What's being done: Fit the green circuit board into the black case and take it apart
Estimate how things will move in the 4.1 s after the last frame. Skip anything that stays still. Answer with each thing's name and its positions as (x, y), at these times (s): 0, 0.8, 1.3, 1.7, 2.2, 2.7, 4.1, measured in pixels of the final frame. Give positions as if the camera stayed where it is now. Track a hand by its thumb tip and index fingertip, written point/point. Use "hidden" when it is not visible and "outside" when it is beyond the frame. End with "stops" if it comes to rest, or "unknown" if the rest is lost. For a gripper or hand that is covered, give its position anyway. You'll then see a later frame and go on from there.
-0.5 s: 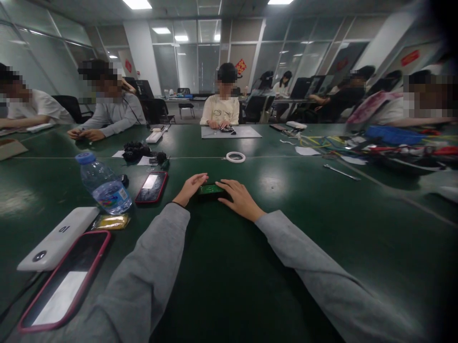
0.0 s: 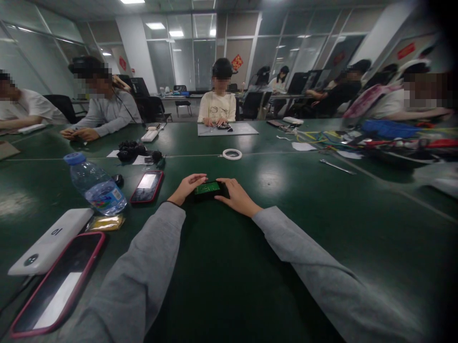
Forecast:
black plastic case: (211, 191) (212, 189) (214, 188) (217, 186) (216, 183) (216, 183) (219, 177)
left hand: (205, 179)/(207, 176) (204, 178)/(208, 177) (205, 177)/(207, 176) (207, 182)/(206, 175) (209, 190)/(207, 175) (207, 187)/(204, 176) (200, 181)/(200, 181)
right hand: (217, 198)/(217, 181) (217, 196)/(215, 179) (217, 196)/(219, 181) (221, 194)/(222, 180) (221, 191)/(224, 177) (222, 191)/(222, 179) (225, 185)/(225, 176)

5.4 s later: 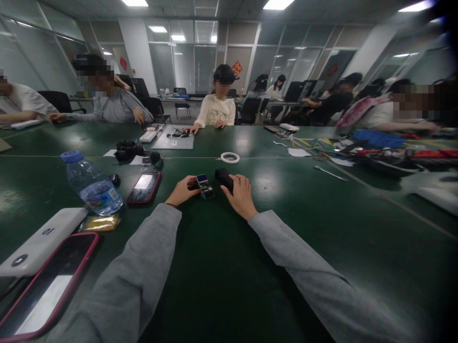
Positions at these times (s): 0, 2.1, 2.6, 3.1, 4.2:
left hand: (201, 191)/(199, 179) (201, 192)/(199, 180) (201, 192)/(199, 180) (202, 191)/(201, 179) (196, 178)/(196, 174)

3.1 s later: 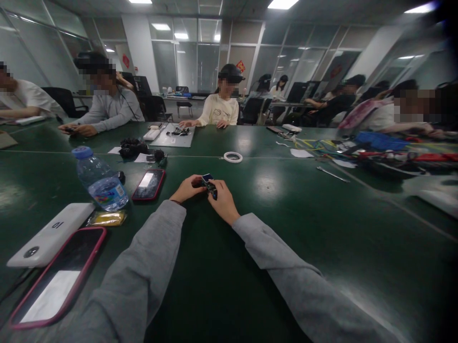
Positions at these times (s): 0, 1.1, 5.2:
left hand: (207, 190)/(205, 178) (201, 176)/(201, 172) (203, 182)/(203, 177)
right hand: (212, 193)/(209, 180) (217, 187)/(220, 178) unknown

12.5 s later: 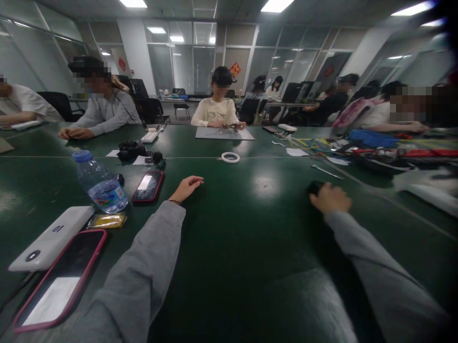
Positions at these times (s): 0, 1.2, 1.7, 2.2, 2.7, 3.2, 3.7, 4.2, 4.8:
black plastic case: (316, 190) (214, 186) stops
right hand: (294, 191)/(306, 184) (216, 193)/(217, 180) (219, 185)/(218, 179) (219, 189)/(220, 175) (221, 192)/(215, 180) (214, 193)/(217, 178) (213, 193)/(216, 179) (213, 193)/(217, 177) (226, 182)/(220, 181)

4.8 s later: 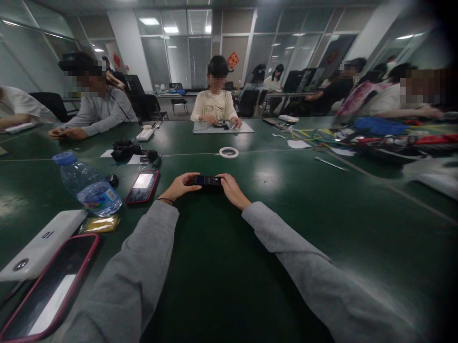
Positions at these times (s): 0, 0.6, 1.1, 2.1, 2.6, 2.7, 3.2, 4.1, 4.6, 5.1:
green circuit board: (206, 181) (206, 181) (206, 181) (207, 183) (208, 184) (207, 184) (205, 182) (203, 181) (205, 179) (197, 184)
black plastic case: (208, 183) (208, 183) (209, 183) (228, 175) (225, 174) (225, 174) (222, 168) (217, 175) (225, 171) (219, 178)
left hand: (199, 188)/(200, 174) (199, 189)/(200, 174) (198, 188)/(199, 172) (198, 185)/(198, 173) (199, 188)/(200, 175) (199, 189)/(201, 177) (202, 187)/(197, 178) (202, 186)/(197, 179) (196, 182)/(193, 175) (191, 177)/(189, 172)
right hand: (222, 179)/(216, 178) (222, 179)/(216, 178) (212, 190)/(215, 177) (228, 181)/(237, 172) (229, 183)/(234, 170) (229, 183)/(233, 169) (224, 177)/(232, 162) (217, 181)/(221, 169) (228, 174)/(232, 166) (227, 175)/(228, 173)

